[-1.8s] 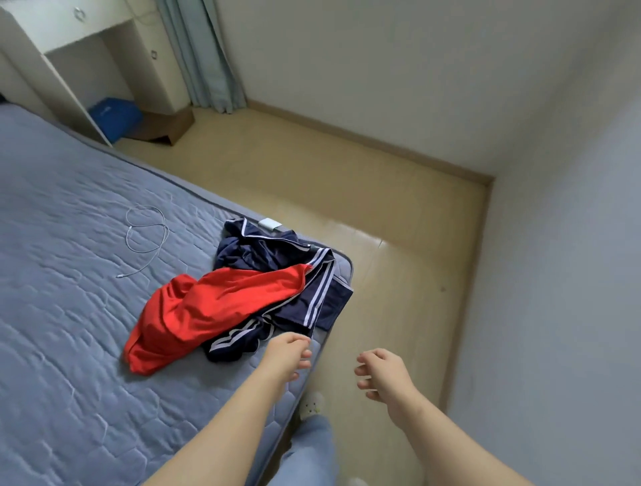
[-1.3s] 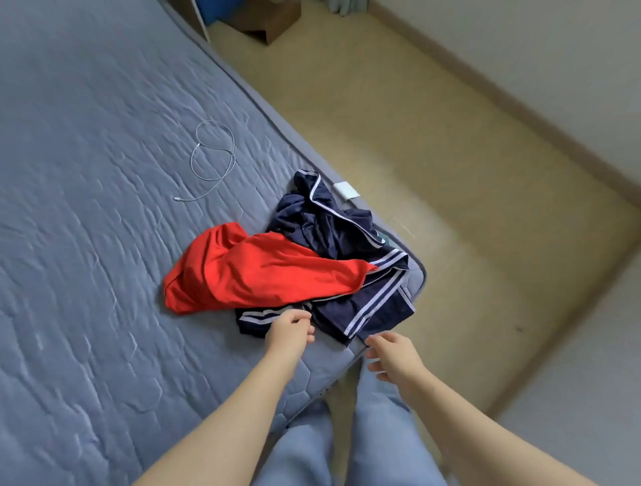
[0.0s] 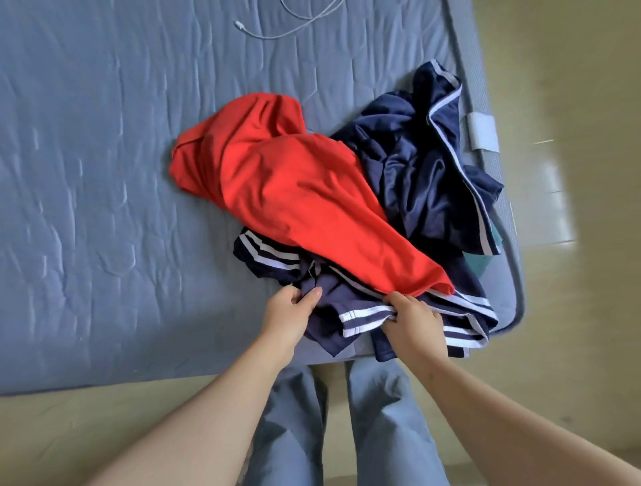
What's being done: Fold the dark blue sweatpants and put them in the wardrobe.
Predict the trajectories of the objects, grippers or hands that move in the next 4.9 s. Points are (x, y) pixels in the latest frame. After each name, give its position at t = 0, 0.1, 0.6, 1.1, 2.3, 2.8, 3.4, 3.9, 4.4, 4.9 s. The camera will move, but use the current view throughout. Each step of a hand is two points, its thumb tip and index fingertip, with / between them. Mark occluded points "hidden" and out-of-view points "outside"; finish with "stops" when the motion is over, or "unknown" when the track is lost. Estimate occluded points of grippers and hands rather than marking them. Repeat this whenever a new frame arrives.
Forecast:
dark blue sweatpants with white side stripes: (351, 309) (333, 304) (118, 227) hidden hidden hidden hidden hidden hidden hidden
left hand: (315, 287)/(305, 304) (291, 274)/(279, 296) outside unknown
right hand: (391, 315)/(383, 300) (369, 323)/(367, 308) (89, 309)/(120, 274) unknown

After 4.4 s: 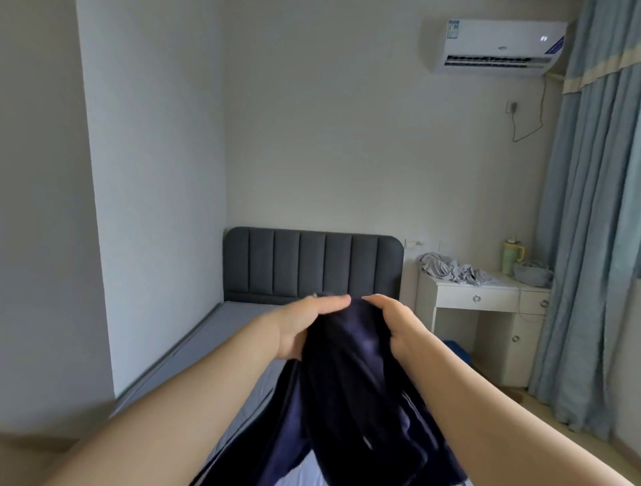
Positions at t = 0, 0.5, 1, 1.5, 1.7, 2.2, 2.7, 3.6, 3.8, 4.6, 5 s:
dark blue sweatpants with white side stripes: (353, 391) (317, 370) (350, 370) (328, 326) (327, 309) (314, 300) (309, 318) (290, 306) (282, 341) (180, 353) (164, 259)
left hand: (355, 299)/(356, 318) (296, 304)/(303, 304) (351, 318)/(348, 287) (325, 240)/(329, 234) (285, 215)/(291, 201) (236, 176)/(248, 202) (263, 233)/(269, 219) (258, 207)/(267, 186) (263, 268)/(276, 230) (154, 288)/(156, 281) (142, 178)/(129, 166)
right hand: (356, 300)/(352, 306) (322, 334)/(333, 312) (380, 284)/(361, 295) (349, 273)/(350, 258) (370, 242)/(370, 226) (399, 199)/(385, 220) (348, 232)/(355, 233) (289, 234)/(318, 172) (288, 243)/(306, 226) (216, 287)/(215, 289) (211, 191)/(202, 182)

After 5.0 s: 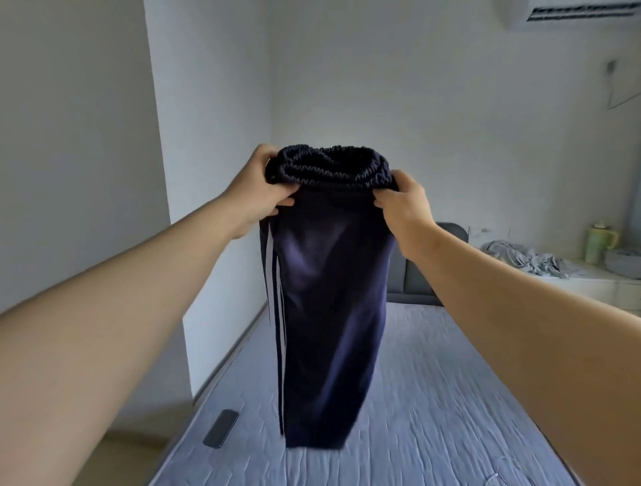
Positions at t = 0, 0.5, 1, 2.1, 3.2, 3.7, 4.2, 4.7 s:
dark blue sweatpants with white side stripes: (329, 286) (332, 443) outside outside outside outside outside outside
left hand: (299, 179)/(289, 164) (289, 410)/(283, 388) outside unknown
right hand: (378, 192)/(369, 180) (374, 413)/(370, 401) outside unknown

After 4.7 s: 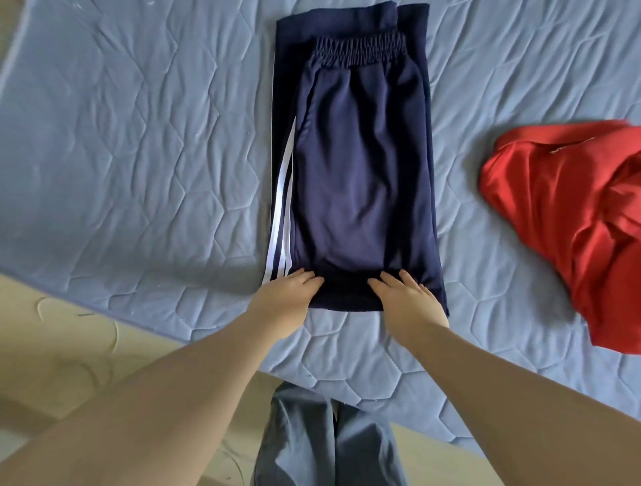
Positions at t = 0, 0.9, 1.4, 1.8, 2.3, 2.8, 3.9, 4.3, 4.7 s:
dark blue sweatpants with white side stripes: (356, 170) (370, 306) (370, 235) (367, 234) (360, 252) (344, 264) hidden hidden hidden
left hand: (292, 287)/(322, 267) (301, 307)/(295, 311) (328, 211)/(331, 150) (332, 241)/(303, 190) (326, 253)/(306, 208) (287, 240)/(273, 189) unknown
right hand: (396, 302)/(368, 268) (442, 312)/(415, 307) (414, 206)/(435, 144) (380, 248)/(424, 199) (382, 256)/(417, 213) (400, 239)/(429, 179) unknown

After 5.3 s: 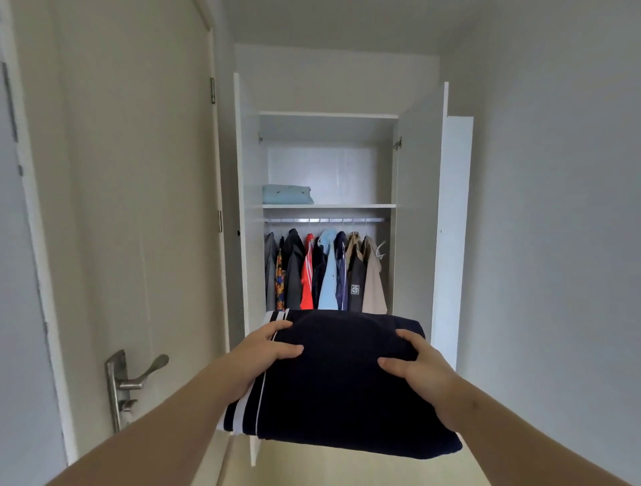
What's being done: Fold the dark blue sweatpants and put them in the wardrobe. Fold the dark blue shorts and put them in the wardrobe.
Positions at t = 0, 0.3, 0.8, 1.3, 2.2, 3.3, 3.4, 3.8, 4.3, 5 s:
dark blue sweatpants with white side stripes: (339, 383) (340, 333) (320, 273) (335, 234) (334, 190) (333, 201) (332, 201) (330, 200) (329, 199) (322, 200)
left hand: (303, 348)/(297, 322) (313, 308)/(310, 294) (302, 261)/(301, 253) (321, 225)/(319, 219) (323, 183)/(321, 177) (326, 197)/(325, 202) (326, 197)/(324, 202) (322, 196)/(321, 200) (324, 195)/(324, 197) (340, 212)/(343, 210)
right hand: (379, 357)/(390, 328) (372, 316)/(381, 297) (341, 266)/(349, 255) (349, 226)/(355, 218) (344, 184)/(349, 176) (335, 199)/(334, 203) (334, 199)/(333, 202) (331, 199)/(329, 201) (333, 197)/(332, 200) (348, 217)/(349, 213)

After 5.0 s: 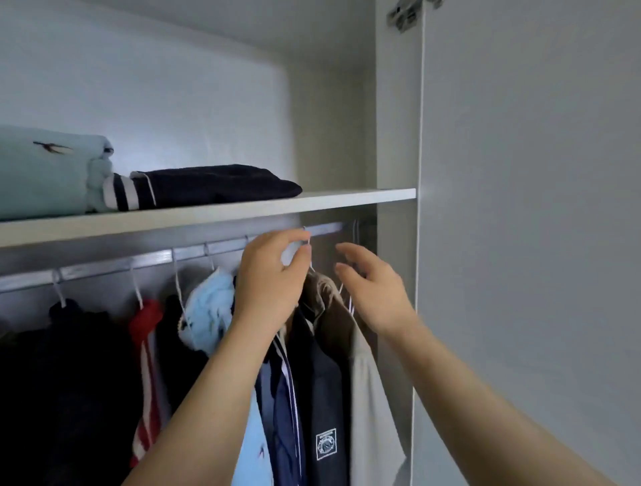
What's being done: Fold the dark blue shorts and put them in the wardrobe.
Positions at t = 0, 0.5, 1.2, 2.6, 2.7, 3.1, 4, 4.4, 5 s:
left hand: (303, 242)/(314, 232) outside unknown
right hand: (337, 262)/(332, 240) outside unknown

